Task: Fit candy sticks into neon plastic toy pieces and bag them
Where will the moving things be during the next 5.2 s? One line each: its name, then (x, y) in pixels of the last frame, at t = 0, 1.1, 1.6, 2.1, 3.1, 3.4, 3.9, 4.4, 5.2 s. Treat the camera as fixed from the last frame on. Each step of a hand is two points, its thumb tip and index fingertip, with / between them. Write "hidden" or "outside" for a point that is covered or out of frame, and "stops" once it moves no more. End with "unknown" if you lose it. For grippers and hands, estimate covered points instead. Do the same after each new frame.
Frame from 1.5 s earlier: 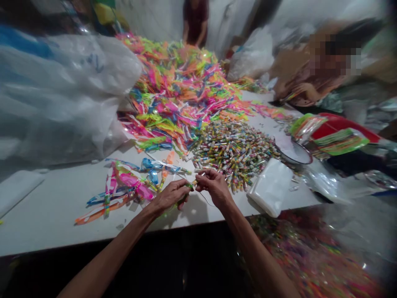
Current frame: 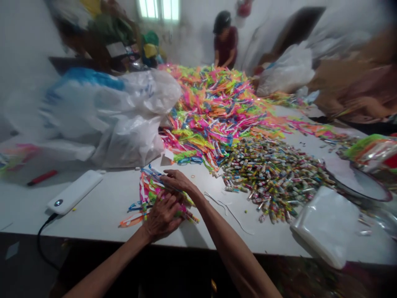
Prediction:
green plastic toy piece: hidden hidden hidden hidden hidden (209, 177) (227, 234) (205, 239) (209, 219)
wrapped candy stick: hidden hidden hidden hidden hidden (231, 188) (244, 199) (235, 215) (224, 217)

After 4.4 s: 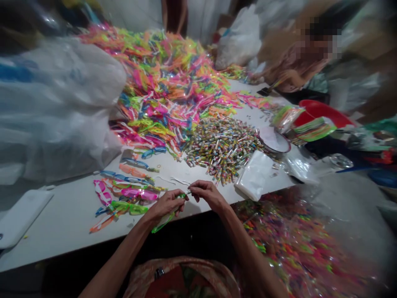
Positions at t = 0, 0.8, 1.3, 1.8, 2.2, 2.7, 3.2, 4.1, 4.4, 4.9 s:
green plastic toy piece: (166, 219) (170, 202) hidden hidden hidden hidden hidden hidden hidden hidden
blue plastic toy piece: (153, 151) (153, 151) (153, 151) (155, 168) (158, 188) (161, 195) (162, 197) (165, 195) (147, 191) hidden
orange plastic toy piece: hidden hidden hidden (168, 167) (168, 167) (168, 167) (168, 167) (168, 167) (168, 167) (176, 170)
wrapped candy stick: (189, 194) (181, 197) hidden hidden hidden hidden hidden hidden hidden hidden
wrapped candy stick: hidden hidden hidden hidden hidden hidden (190, 159) (181, 180) (163, 186) hidden
left hand: (187, 201)/(188, 202) (180, 197)/(178, 207) (144, 165)/(145, 164) unknown
right hand: (191, 189)/(188, 191) (182, 199)/(179, 197) (179, 151)/(178, 150) (179, 175)/(177, 170) (183, 174)/(182, 175) (189, 162)/(187, 162) (189, 168)/(185, 162) (177, 180)/(183, 176) (170, 182)/(174, 179) (186, 170)/(187, 168)

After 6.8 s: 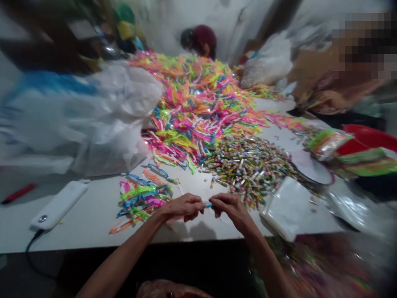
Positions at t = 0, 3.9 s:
left hand: (207, 206)/(204, 213) (225, 210)/(222, 216)
right hand: (212, 199)/(210, 205) (222, 204)/(222, 208)

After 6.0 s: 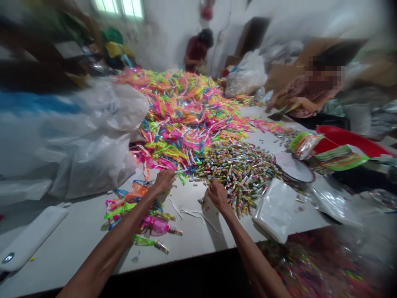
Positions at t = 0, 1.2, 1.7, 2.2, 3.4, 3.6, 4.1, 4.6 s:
yellow-green plastic toy piece: (171, 175) (184, 208) hidden hidden hidden hidden hidden hidden
blue plastic toy piece: hidden hidden hidden hidden (178, 179) (178, 179) (187, 172) (192, 200)
wrapped candy stick: (210, 185) (200, 197) hidden hidden hidden hidden hidden hidden
wrapped candy stick: hidden hidden (202, 202) (204, 197) (197, 216) (188, 214) hidden hidden
left hand: (174, 178)/(174, 177) (195, 201)/(194, 207) (161, 196)/(158, 195) unknown
right hand: (212, 188)/(209, 185) (205, 195)/(205, 192) (205, 202)/(205, 199) (206, 199)/(205, 199) (199, 210)/(199, 220) (196, 207)/(193, 210) (210, 190)/(206, 189) (212, 186)/(212, 185)

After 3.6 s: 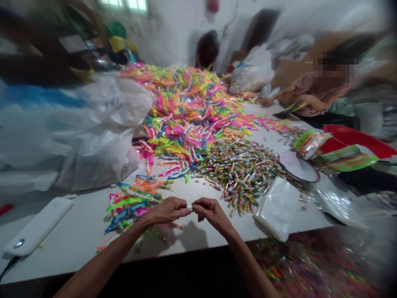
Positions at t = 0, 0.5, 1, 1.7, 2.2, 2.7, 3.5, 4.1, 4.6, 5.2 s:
blue plastic toy piece: (181, 174) (190, 168) (194, 195) (192, 212) hidden hidden hidden hidden hidden hidden
green plastic toy piece: hidden hidden (186, 172) (186, 172) (186, 172) (188, 164) (195, 204) (190, 202) (168, 200) hidden
wrapped candy stick: hidden (208, 181) (210, 188) (205, 199) hidden hidden hidden hidden hidden hidden
wrapped candy stick: hidden hidden hidden hidden (210, 174) (214, 187) (208, 195) (202, 195) (182, 196) hidden
left hand: (189, 210)/(181, 216) (188, 171)/(189, 167) (203, 192)/(200, 195) (206, 199)/(201, 210) (176, 174)/(174, 176) (189, 171)/(190, 170) (207, 204)/(207, 204) (199, 202)/(197, 206) (178, 198)/(171, 203) unknown
right hand: (197, 202)/(195, 205) (211, 186)/(207, 186) (214, 182)/(213, 181) (211, 194)/(210, 193) (210, 181)/(208, 181) (213, 181)/(212, 182) (213, 189)/(214, 187) (206, 190)/(208, 186) (202, 189)/(203, 185) (209, 177)/(206, 177)

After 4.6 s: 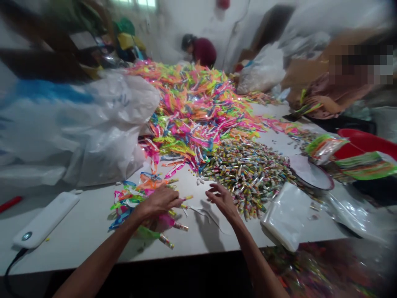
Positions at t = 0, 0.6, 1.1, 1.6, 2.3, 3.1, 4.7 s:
pink plastic toy piece: hidden hidden (195, 186) (195, 205) (193, 210) (180, 212) hidden
wrapped candy stick: hidden hidden (210, 179) (207, 198) (205, 202) (196, 210) hidden
right hand: (208, 191)/(209, 187) (215, 179)/(211, 179) (208, 184)/(208, 183) (213, 195)/(210, 199) (211, 203)/(207, 200) (200, 208)/(196, 208) (216, 192)/(213, 188)

